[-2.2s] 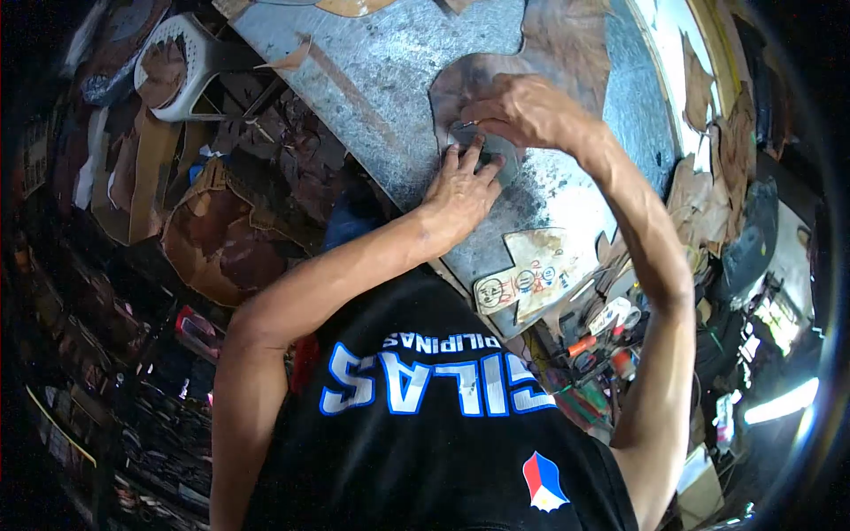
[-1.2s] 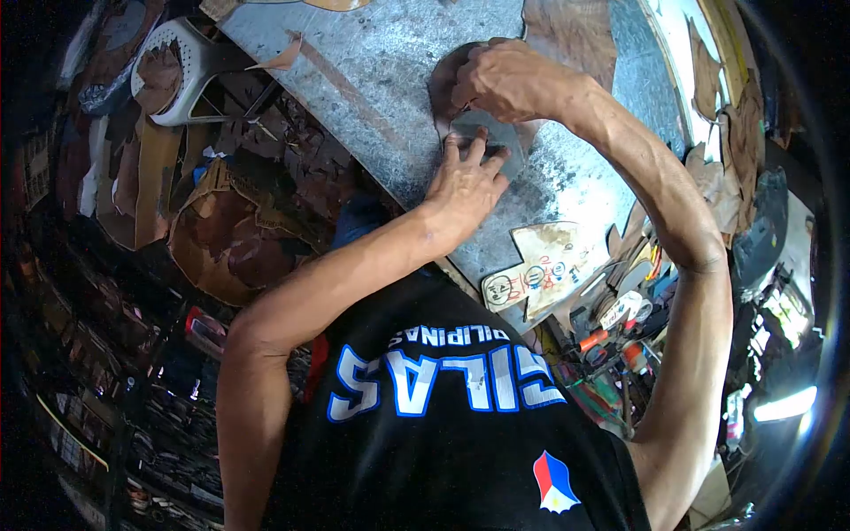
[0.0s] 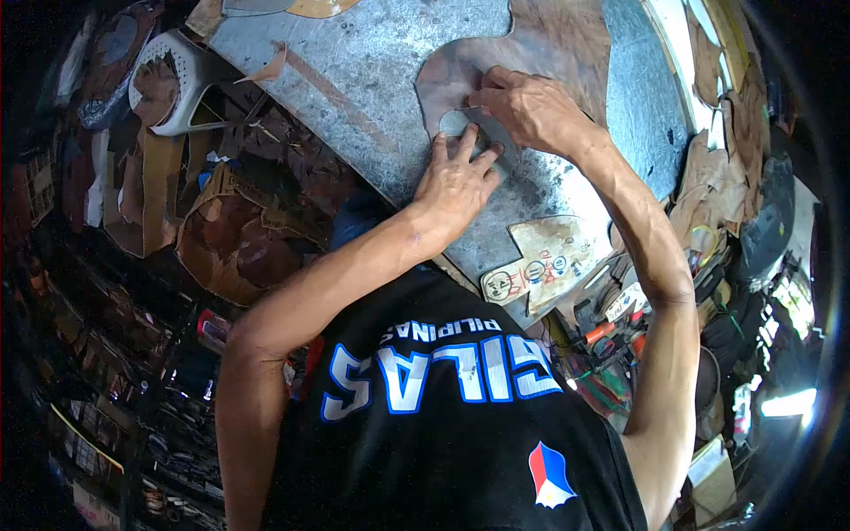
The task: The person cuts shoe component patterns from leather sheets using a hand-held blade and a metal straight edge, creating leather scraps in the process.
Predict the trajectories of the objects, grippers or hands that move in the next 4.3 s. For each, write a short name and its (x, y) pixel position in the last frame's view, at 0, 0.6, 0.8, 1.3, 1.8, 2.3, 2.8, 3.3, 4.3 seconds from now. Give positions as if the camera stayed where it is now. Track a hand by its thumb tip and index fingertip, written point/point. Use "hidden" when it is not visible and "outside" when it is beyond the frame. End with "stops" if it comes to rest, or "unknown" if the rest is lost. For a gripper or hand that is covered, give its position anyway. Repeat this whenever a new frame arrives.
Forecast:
hand-held cutting blade: (471, 108) (489, 106) (497, 107) (507, 110) (509, 114) (527, 172) (535, 200) (516, 199) (530, 243)
curved pattern template, grey on one side and cream on the other: (474, 133) (474, 133) (474, 133) (474, 133) (474, 133) (474, 133) (474, 133) (482, 152) (526, 180)
right hand: (494, 110)/(479, 99) (515, 113)/(498, 98) (515, 113)/(501, 99) (522, 118)/(510, 104) (524, 125)/(514, 108) (535, 182)/(533, 171) (531, 202)/(539, 186) (501, 187)/(496, 194) (544, 220)/(541, 223)

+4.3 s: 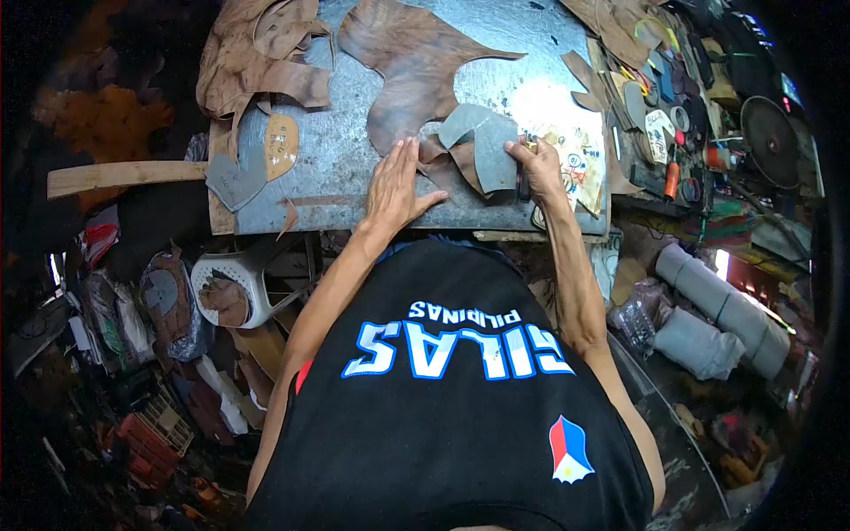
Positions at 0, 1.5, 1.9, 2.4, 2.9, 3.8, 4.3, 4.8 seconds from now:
hand-held cutting blade: (523, 166) (484, 220) (581, 154) (607, 104) (615, 92) (529, 170) (542, 132) (546, 151)
curved pattern template, grey on one side and cream on the other: (485, 137) (534, 104) (534, 104) (534, 104) (534, 104) (534, 104) (532, 96) (516, 116)
large brown leather sheet: (412, 64) (416, 76) (411, 55) (411, 55) (411, 55) (410, 68) (427, 100) (421, 112)
V-shaped brown leather piece: (458, 162) hidden (553, 124) (580, 82) (578, 81) (566, 67) stops
left hand: (440, 195)/(413, 139) (421, 96)/(402, 78) (468, 99)/(460, 76) unknown
right hand: (512, 144)/(516, 148) (486, 222)/(490, 213) (569, 149)/(570, 157) (600, 107)/(610, 96) (601, 95)/(609, 87) (520, 174)/(534, 158) (536, 136)/(550, 129) (530, 149)/(529, 146)

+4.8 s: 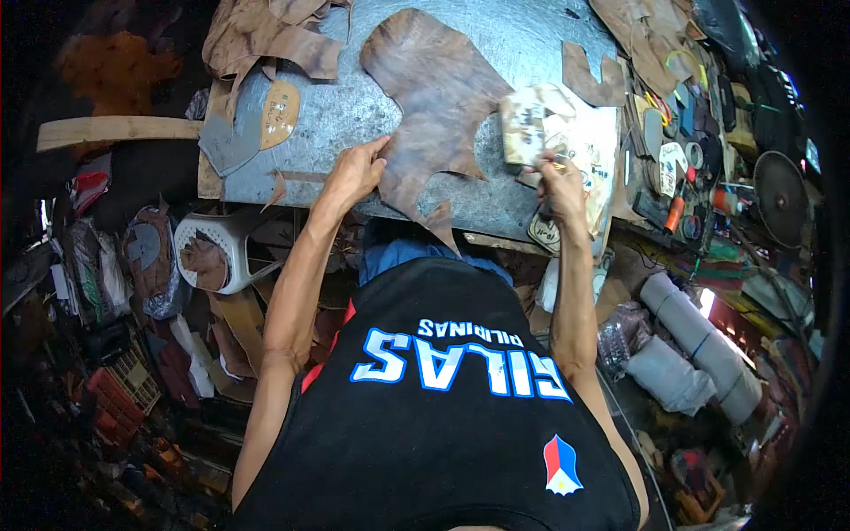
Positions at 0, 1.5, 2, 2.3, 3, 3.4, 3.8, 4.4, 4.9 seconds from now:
hand-held cutting blade: (555, 163) (501, 175) (503, 177) (504, 176) (503, 178) (499, 180) (502, 177) (467, 221) (423, 151)
curved pattern template, grey on one side and cream on the other: (530, 122) (445, 150) stops
left hand: (381, 162)/(384, 139) (422, 177)/(420, 130) (421, 182)/(422, 132) (420, 181)/(421, 142) (420, 182)/(422, 149) (418, 178)/(424, 146) (420, 179)/(426, 148) (425, 176)/(427, 167) (488, 186)/(486, 167)
right hand: (539, 159)/(539, 155) (490, 169)/(499, 152) (490, 173)/(496, 158) (490, 175)/(496, 157) (494, 176)/(496, 158) (491, 178)/(497, 157) (494, 177)/(496, 158) (469, 235)/(475, 208) (418, 156)/(426, 143)

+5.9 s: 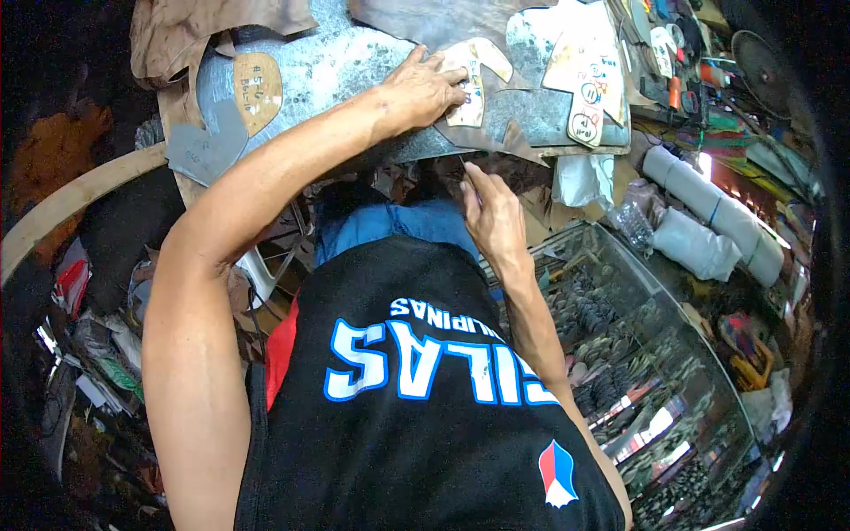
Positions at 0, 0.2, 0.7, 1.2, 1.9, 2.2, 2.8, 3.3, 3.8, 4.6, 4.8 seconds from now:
hand-held cutting blade: (469, 183) (495, 159) (480, 161) (461, 132) (506, 138) (519, 135) (498, 92) (489, 85) (494, 132) (520, 137) (518, 72)
left hand: (436, 103)/(455, 99) (438, 104)/(450, 101) (443, 115)/(448, 107) (440, 118)/(445, 102) (445, 128)/(458, 109) (453, 124)/(462, 110) (459, 116)/(474, 83) (456, 117)/(472, 83) (462, 115)/(474, 86) (468, 111)/(471, 85) (477, 108)/(468, 80)
right hand: (470, 186)/(474, 166) (494, 166)/(493, 144) (487, 172)/(473, 158) (488, 139)/(464, 128) (517, 139)/(501, 129) (523, 141)/(518, 123) (498, 95)/(499, 77) (495, 91)/(495, 76) (493, 133)/(497, 119) (521, 145)/(523, 133) (533, 83)/(521, 68)

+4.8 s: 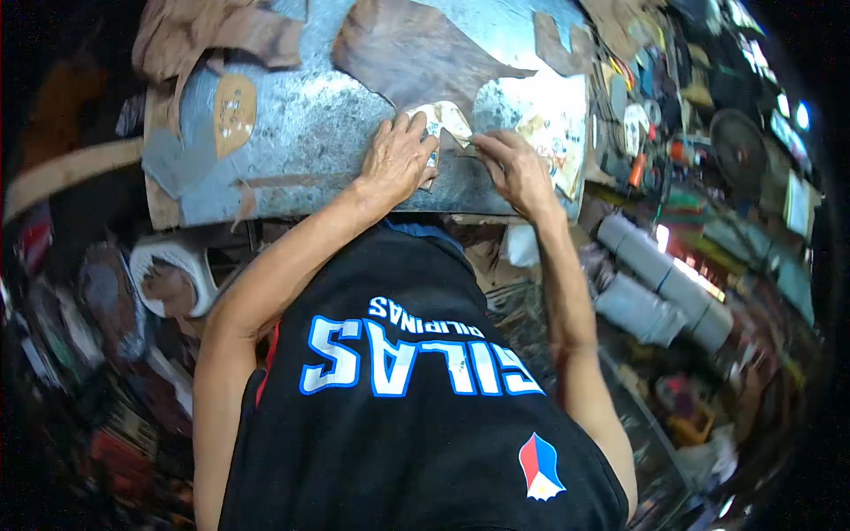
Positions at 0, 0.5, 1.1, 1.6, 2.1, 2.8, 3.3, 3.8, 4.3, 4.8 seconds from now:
hand-held cutting blade: (474, 143) (452, 126) (443, 121) (454, 138) (502, 189) (544, 184) (574, 181) (418, 106) (413, 112) (426, 109)
left hand: (429, 172)/(426, 144) (434, 170)/(425, 137) (433, 171)/(428, 135) (434, 169)/(443, 136) (435, 170)/(443, 138) (428, 154)/(439, 126) (464, 142)/(449, 119) (449, 138)/(440, 124) (450, 141)/(438, 128) (448, 140)/(439, 121)
right hand: (486, 156)/(478, 140) (467, 124)/(454, 120) (463, 111)/(449, 110) (467, 147)/(466, 141) (498, 193)/(497, 181) (535, 248)/(520, 227) (578, 196)/(576, 174) (435, 105)/(422, 96) (433, 108)/(413, 103) (441, 105)/(426, 98)

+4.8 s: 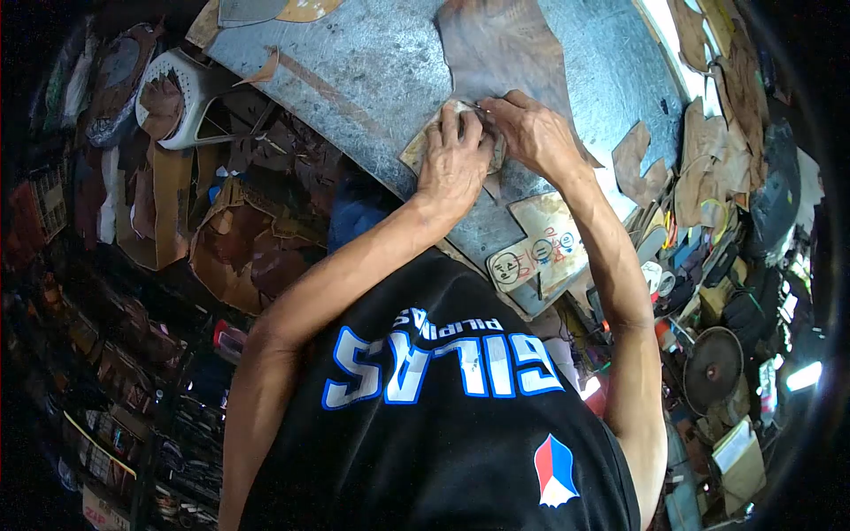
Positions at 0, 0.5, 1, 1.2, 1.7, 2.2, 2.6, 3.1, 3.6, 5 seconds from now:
hand-held cutting blade: (481, 112) (509, 123) (517, 131) (517, 132) (518, 138) (521, 156) (515, 167) (505, 193) (505, 199) (474, 181)
left hand: (478, 156)/(484, 134) (477, 157)/(489, 132) (484, 161)/(488, 133) (483, 161)/(487, 133) (484, 162)/(488, 134) (485, 160)/(492, 134) (483, 161)/(493, 138) (484, 166)/(494, 137) (463, 173)/(497, 166) (466, 157)/(483, 161)
right hand: (496, 118)/(489, 104) (521, 132)/(515, 117) (527, 141)/(521, 127) (527, 144)/(522, 128) (527, 151)/(524, 136) (524, 165)/(525, 147) (517, 177)/(519, 162) (504, 202)/(509, 189) (501, 206)/(514, 196) (469, 183)/(477, 186)

